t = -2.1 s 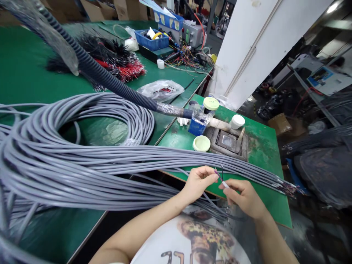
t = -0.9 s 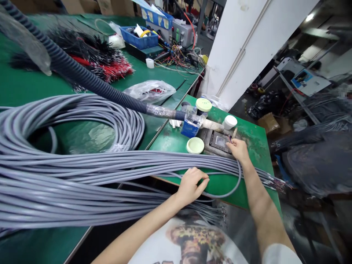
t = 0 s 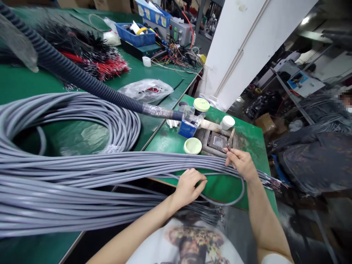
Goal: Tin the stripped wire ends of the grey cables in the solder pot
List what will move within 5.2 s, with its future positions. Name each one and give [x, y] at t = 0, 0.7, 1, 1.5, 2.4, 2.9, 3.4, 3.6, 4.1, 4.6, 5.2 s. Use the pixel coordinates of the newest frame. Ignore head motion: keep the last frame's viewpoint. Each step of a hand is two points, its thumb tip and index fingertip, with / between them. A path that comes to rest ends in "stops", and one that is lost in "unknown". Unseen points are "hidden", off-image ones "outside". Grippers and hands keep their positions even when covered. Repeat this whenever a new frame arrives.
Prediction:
grey cable with stripped ends: [238, 199] [242, 207] [243, 209] [243, 209] [243, 209] [244, 208] [244, 209] [244, 209] [245, 209] [245, 209] [247, 206]
left hand: [205, 181]/[206, 182] [205, 182]/[206, 183] [206, 182]/[206, 183] [206, 182]/[206, 183] [206, 182]/[206, 183] [206, 182]/[206, 183] [206, 182]/[206, 183] [206, 182]/[206, 183] [206, 182]/[206, 183] [206, 182]/[206, 183] [212, 179]/[212, 180]
right hand: [228, 153]/[225, 161] [225, 164]/[217, 163] [222, 169]/[223, 181] [220, 171]/[215, 168] [229, 165]/[221, 169] [231, 164]/[220, 167] [227, 167]/[227, 177] [225, 168]/[226, 177] [227, 167]/[227, 180] [224, 171]/[224, 177] [229, 167]/[226, 175]

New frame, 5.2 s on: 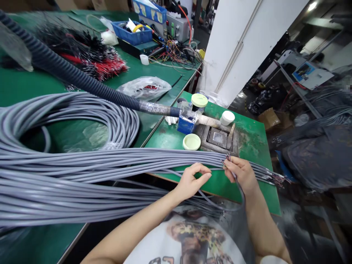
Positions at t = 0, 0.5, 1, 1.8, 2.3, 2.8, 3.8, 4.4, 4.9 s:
grey cable with stripped ends: [243, 199] [241, 204] [238, 202] [223, 163] [223, 159] [223, 155] [229, 180] [231, 179] hidden
left hand: [210, 174]/[210, 175] [222, 164]/[218, 166] [219, 164]/[216, 167] [219, 162]/[216, 165] [215, 166]/[215, 161] [215, 160]/[212, 161] [205, 169]/[209, 168] [205, 169]/[208, 168] [211, 177]/[214, 171]

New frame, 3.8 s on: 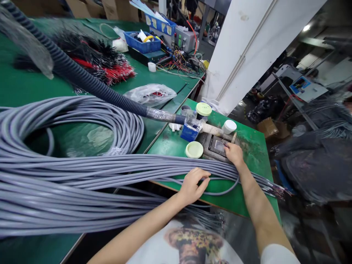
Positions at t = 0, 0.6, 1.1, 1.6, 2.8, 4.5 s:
grey cable with stripped ends: hidden hidden hidden [232, 192] [230, 196] [221, 190]
left hand: [208, 179]/[211, 178] [208, 179]/[211, 178] [213, 187]/[216, 181] [223, 192]/[224, 191] [217, 180]/[215, 181] [222, 183]/[217, 182]
right hand: [225, 147]/[226, 149] [228, 146]/[229, 150] [272, 228]/[282, 249] [248, 194]/[241, 188] [225, 195]/[219, 194] [218, 193]/[212, 185]

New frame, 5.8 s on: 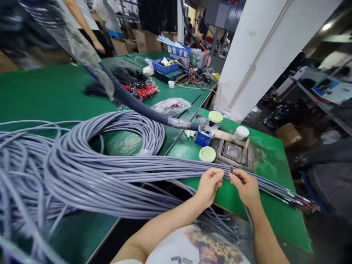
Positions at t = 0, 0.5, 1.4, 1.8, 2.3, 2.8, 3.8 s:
grey cable with stripped ends: [249, 216] [245, 205] [251, 200] [252, 203] [252, 202] [244, 200] [252, 201]
left hand: [223, 171]/[221, 175] [213, 180]/[216, 181] stops
right hand: [230, 173]/[230, 177] [218, 152]/[218, 156] [226, 148]/[226, 150] [241, 152]/[240, 154] [239, 151]/[239, 154] [215, 148]/[215, 151] [239, 151]/[239, 153]

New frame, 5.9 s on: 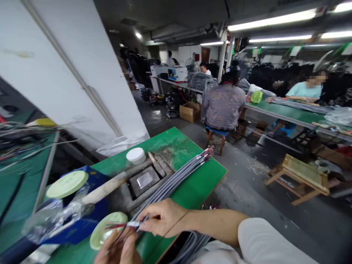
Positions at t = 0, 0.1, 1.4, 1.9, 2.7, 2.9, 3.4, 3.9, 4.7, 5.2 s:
grey cable with stripped ends: [140, 221] [137, 228] hidden hidden outside outside outside outside [163, 248] [154, 260]
right hand: [138, 230]/[136, 221] [137, 238]/[130, 219] unknown

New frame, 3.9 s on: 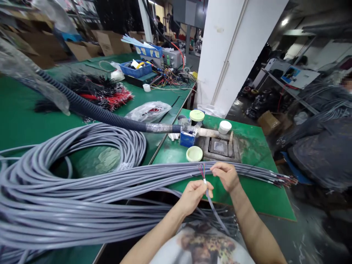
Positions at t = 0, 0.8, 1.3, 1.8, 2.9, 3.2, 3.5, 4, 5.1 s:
grey cable with stripped ends: [213, 209] [222, 205] [218, 204] [239, 195] [222, 166] [223, 165] [229, 164] [224, 162] [220, 192]
left hand: [207, 185]/[212, 190] [215, 186]/[213, 195] [202, 175]/[203, 175] [199, 178]/[202, 174] [198, 187]/[201, 181] [198, 187]/[200, 181] [197, 187]/[200, 181] [198, 187]/[201, 181] [212, 182]/[216, 189]
right hand: [212, 170]/[210, 170] [210, 172]/[211, 178] [211, 187]/[204, 181] [216, 171]/[210, 166] [197, 142]/[197, 142] [201, 140]/[200, 141] [223, 136]/[223, 136] [227, 136]/[227, 137] [226, 203]/[222, 199]

